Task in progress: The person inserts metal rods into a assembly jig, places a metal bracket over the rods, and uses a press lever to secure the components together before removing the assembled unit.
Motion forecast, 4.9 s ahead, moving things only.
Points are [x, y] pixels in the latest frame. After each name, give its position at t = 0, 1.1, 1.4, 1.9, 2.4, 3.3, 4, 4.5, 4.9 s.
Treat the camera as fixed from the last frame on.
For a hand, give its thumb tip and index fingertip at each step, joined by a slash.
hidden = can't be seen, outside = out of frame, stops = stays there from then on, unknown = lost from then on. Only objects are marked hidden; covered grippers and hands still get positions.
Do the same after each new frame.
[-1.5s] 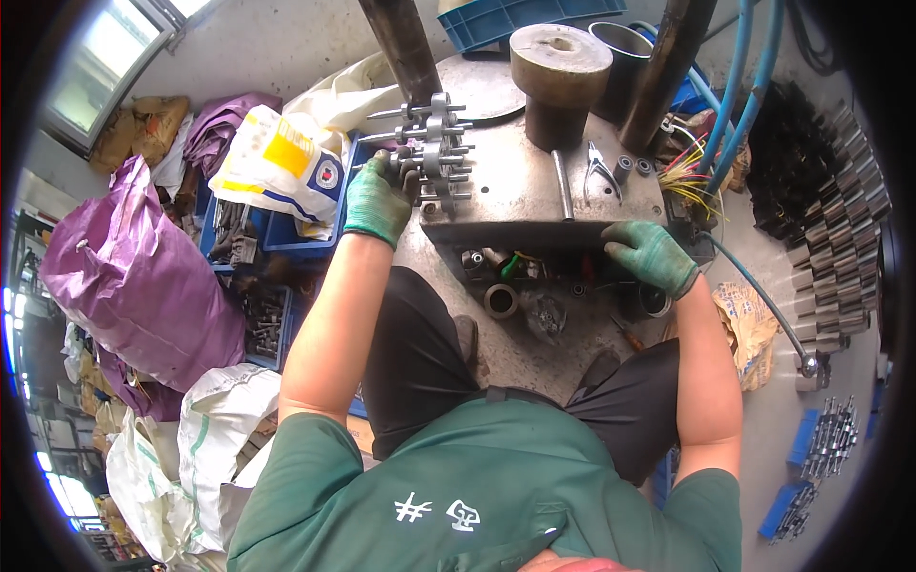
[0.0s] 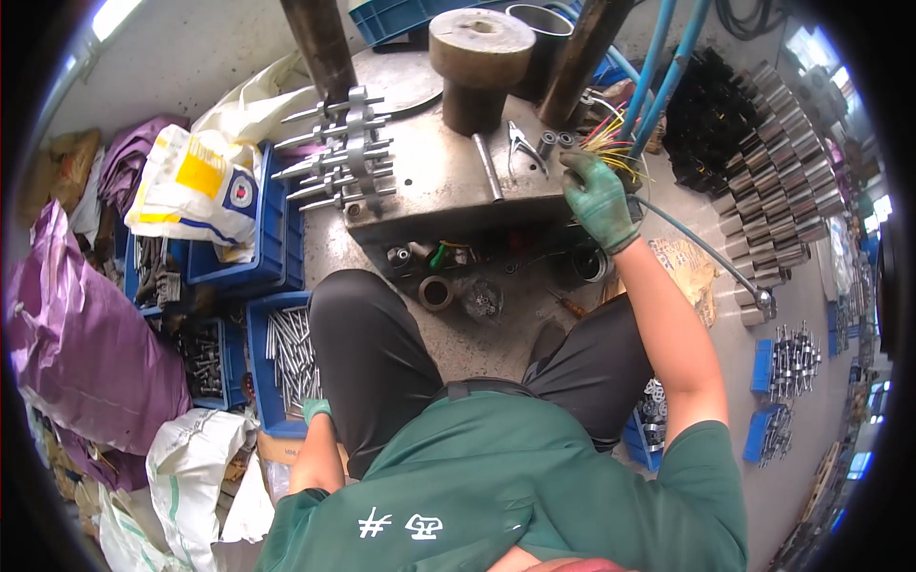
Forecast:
steel shaft rod: hidden hidden [449, 144] [496, 213] [483, 216] [511, 178] [682, 281] [660, 401] [644, 448]
small ring bearing: [548, 137] hidden hidden hidden hidden [519, 185] hidden hidden hidden
left hand: [317, 386]/[306, 384] [425, 219]/[435, 190] [488, 193]/[473, 174] [513, 228]/[517, 216] [491, 228]/[497, 208] [512, 236]/[511, 218] [492, 307]/[505, 286] [468, 303]/[479, 291] [459, 302]/[467, 290]
right hand: [568, 177]/[564, 160] [543, 124]/[544, 120] [520, 131]/[519, 116] [518, 145]/[500, 134] [507, 160]/[498, 163] [519, 195]/[506, 183] [674, 290]/[672, 272] [642, 440]/[644, 438] [642, 450]/[644, 449]

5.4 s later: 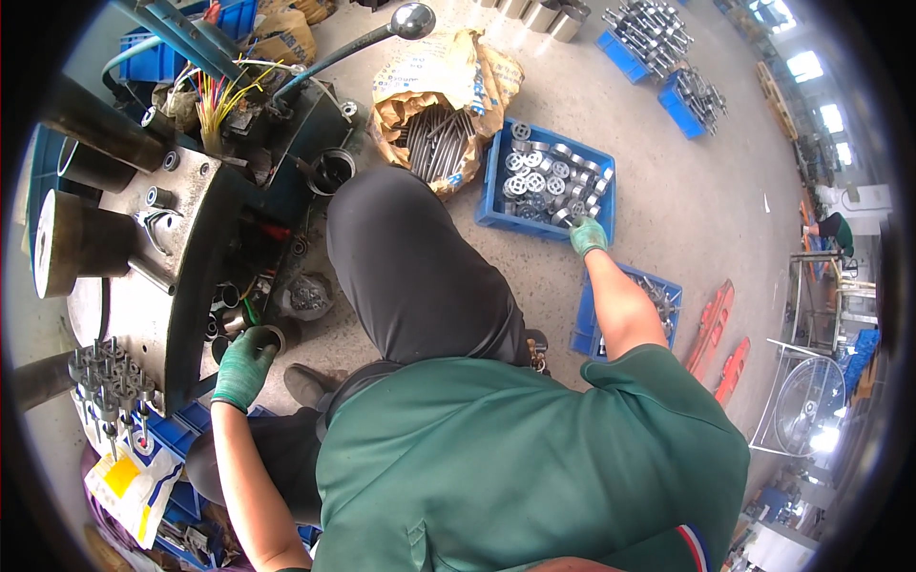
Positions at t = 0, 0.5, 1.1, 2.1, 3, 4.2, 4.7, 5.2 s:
press lever with ball knob: [351, 50] [351, 50] [351, 50] [351, 50] [351, 50] [351, 50] [351, 50] [329, 65]
steel sleeve tube: [152, 276] [152, 276] [152, 276] [152, 276] [152, 276] [177, 239] [177, 243] [111, 259]
steel shaft rod: [571, 223] hidden hidden [583, 246] [183, 286] [237, 250] [235, 260] [151, 301]
round slotted metal wheel: [577, 209] hidden hidden [583, 210] [111, 329] [43, 229] [39, 241] [39, 241]
small ring bearing: hidden hidden hidden [583, 237] hidden [213, 242] [208, 251] [141, 293]
left hand: [271, 349]/[268, 334] [272, 349]/[268, 335] [276, 351]/[272, 338] [288, 348]/[283, 328] [230, 277]/[222, 250] [231, 246]/[241, 239] [227, 258]/[230, 250] [158, 291]/[126, 277]
right hand: [572, 228]/[573, 226] [556, 200]/[574, 201] [550, 219]/[565, 205] [589, 191]/[572, 200] [142, 324]/[115, 274] [53, 226]/[46, 185] [155, 127]/[143, 110] [370, 43]/[353, 17]

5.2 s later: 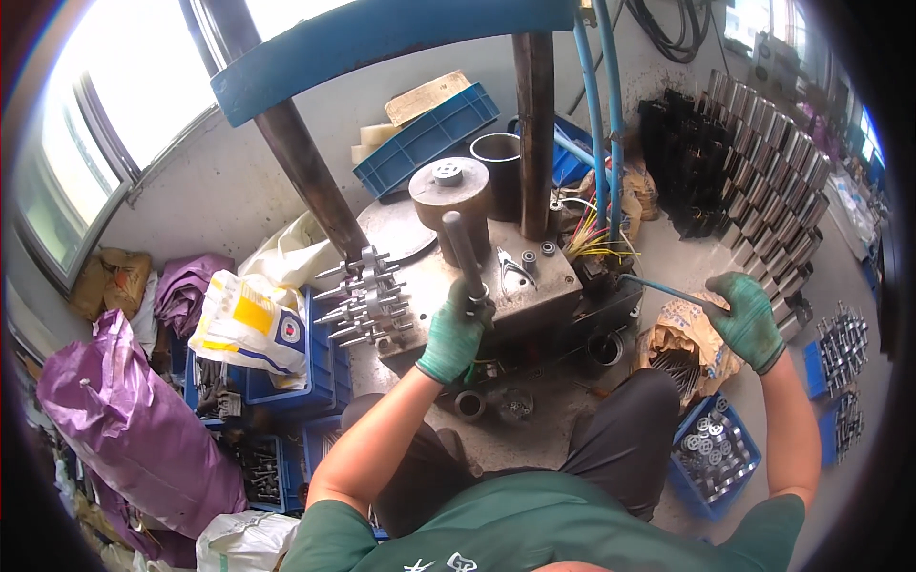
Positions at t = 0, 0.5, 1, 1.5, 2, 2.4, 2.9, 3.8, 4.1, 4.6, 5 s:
press lever with ball knob: [680, 295] [652, 240] [662, 259] [666, 295] [661, 316] [664, 317] [661, 310] [667, 317] [665, 308] stops
steel sleeve tube: [462, 250] [344, 115] [406, 81] [415, 81] [419, 75] [427, 81] [429, 92] [436, 102] [434, 102] [435, 107] [436, 110]
steel shaft rod: [478, 307] [413, 153] [431, 152] [439, 152] [436, 142] [440, 140] [438, 146] [442, 146] [441, 143] [443, 151] [444, 154]
small ring bearing: [477, 296] [393, 140] [425, 126] [432, 126] [431, 121] [435, 121] [435, 129] [439, 129] [437, 129] hidden hidden
left hand: [489, 308]/[478, 276] [419, 142]/[404, 128] [429, 141]/[424, 122] [439, 140]/[426, 125] [445, 140]/[440, 140] [447, 140]/[443, 140] [447, 142]/[447, 141] [452, 141]/[451, 139] [453, 142]/[447, 139] [449, 137]/[445, 134] [445, 135]/[448, 143]
right hand: [711, 306]/[713, 285] [661, 153]/[678, 151] [689, 208]/[689, 196] [697, 337]/[685, 320] [688, 381]/[689, 378] [689, 378]/[693, 375] [698, 357]/[696, 343] [700, 381]/[692, 373] [702, 365]/[696, 361] [698, 374]/[698, 370] [696, 374]/[700, 370]

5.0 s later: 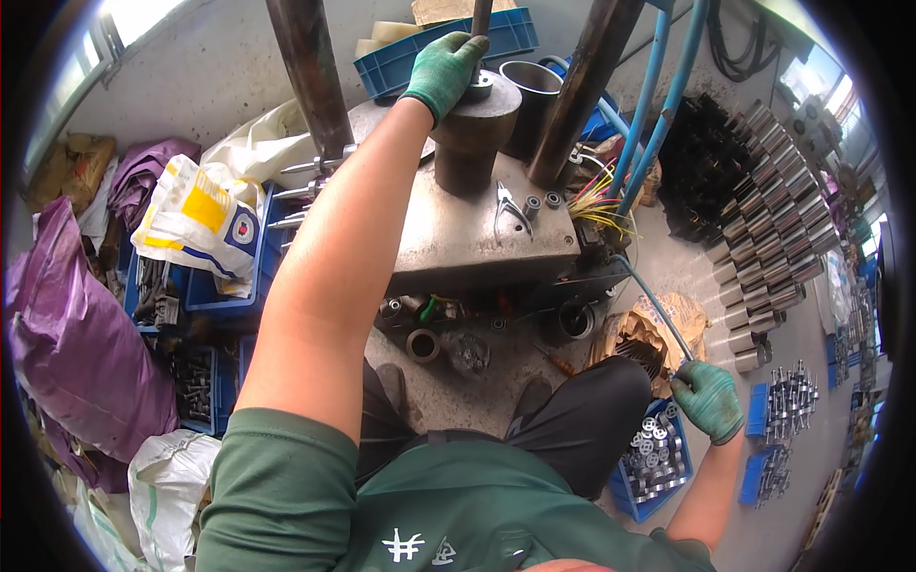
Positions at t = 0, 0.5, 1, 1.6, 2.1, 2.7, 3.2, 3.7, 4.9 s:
press lever with ball knob: [655, 305] [660, 305] [662, 306] [682, 279] [687, 230] [676, 283] [687, 301] stops
steel sleeve tube: [481, 17] [482, 23] [481, 26] [480, 26] [480, 20] [507, 173] [478, 229] stops
steel shaft rod: [477, 64] [478, 66] [475, 67] [476, 66] [476, 68] [501, 270] [494, 299] [489, 308] [338, 282]
round slotted metal wheel: [479, 87] [479, 87] [479, 87] [479, 87] [479, 87] [501, 291] [499, 307] hidden [360, 279]
left hand: [486, 43]/[484, 55] [486, 45]/[483, 56] [484, 47]/[482, 54] [483, 45]/[485, 46] [482, 49]/[484, 49] [505, 242]/[522, 253] [492, 258]/[506, 277] [497, 315]/[502, 329] [190, 285]/[205, 270]
right hand: [676, 384]/[679, 381] [688, 378]/[680, 370] [688, 378]/[679, 370] [741, 277]/[742, 262] [735, 153]/[740, 155] [722, 292]/[728, 280] [556, 271]/[557, 259] [544, 281]/[539, 269] [534, 274]/[528, 263]

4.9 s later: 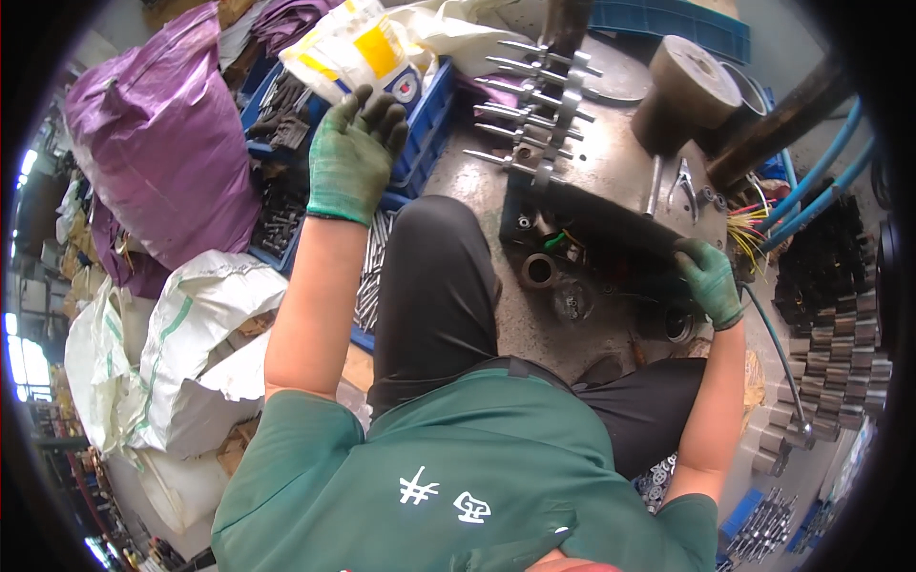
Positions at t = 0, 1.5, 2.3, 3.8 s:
steel shaft rod: hidden hidden [672, 176] [681, 252]
small ring bearing: hidden hidden [721, 208] [702, 231]
left hand: [353, 102]/[373, 96] [369, 298]/[369, 305] [673, 202]/[676, 191] [658, 280]/[658, 267]
right hand: [683, 257]/[681, 244] [699, 207]/[706, 188] [724, 215]/[720, 200] [717, 230]/[699, 217]

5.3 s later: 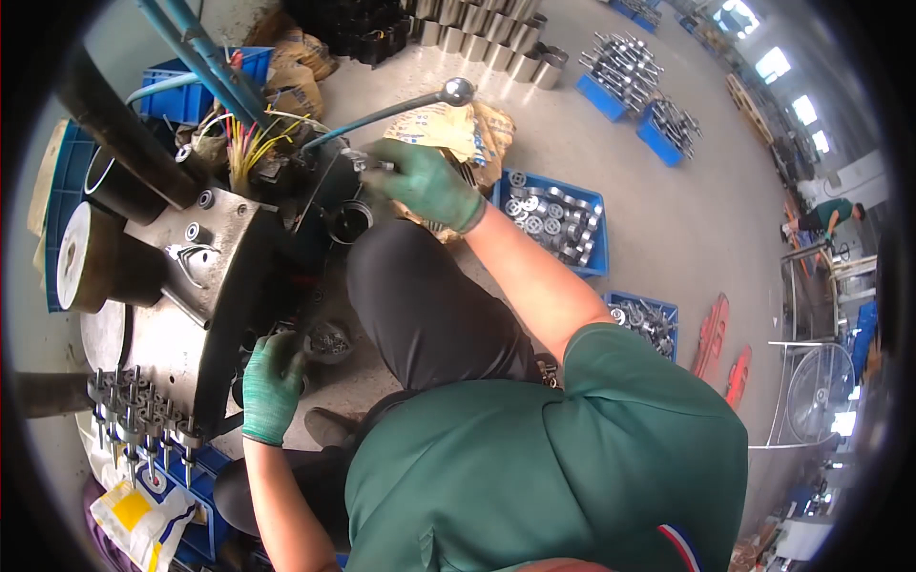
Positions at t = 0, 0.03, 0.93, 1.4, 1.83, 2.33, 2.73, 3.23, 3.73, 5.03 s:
press lever with ball knob: [389, 112] [389, 112] [389, 112] [389, 112] [389, 112] [389, 112] [389, 112] [389, 112] [389, 112] [352, 131]
steel sleeve tube: [185, 307] [185, 307] [185, 307] [185, 307] [185, 307] [185, 307] [185, 307] [185, 307] [185, 307] [161, 303]
steel shaft rod: [366, 162] [404, 166] [611, 246] [605, 255] [599, 264] [591, 276] [484, 268] [236, 300] [279, 307] [236, 339]
round slotted metal wheel: hidden hidden hidden hidden hidden [567, 249] [474, 191] [164, 292] [70, 209] [77, 237]
small ring bearing: [359, 163] [360, 164] hidden hidden hidden hidden [486, 256] [243, 307] [268, 301] [212, 327]
left hand: [297, 355]/[291, 335] [301, 357]/[295, 336] [303, 381]/[300, 366] [301, 385]/[297, 374] [304, 385]/[298, 374] [315, 376]/[309, 361] [339, 358]/[331, 335] [289, 313]/[282, 289] [300, 311]/[297, 300] [232, 332]/[222, 318]
right hand: [360, 178]/[354, 161] [397, 183]/[392, 171] [587, 253]/[582, 249] [572, 259]/[571, 256] [562, 260]/[566, 251] [565, 244]/[561, 252] [524, 178]/[429, 188] [165, 311]/[161, 259] [84, 225]/[80, 186] [406, 137]/[388, 114]

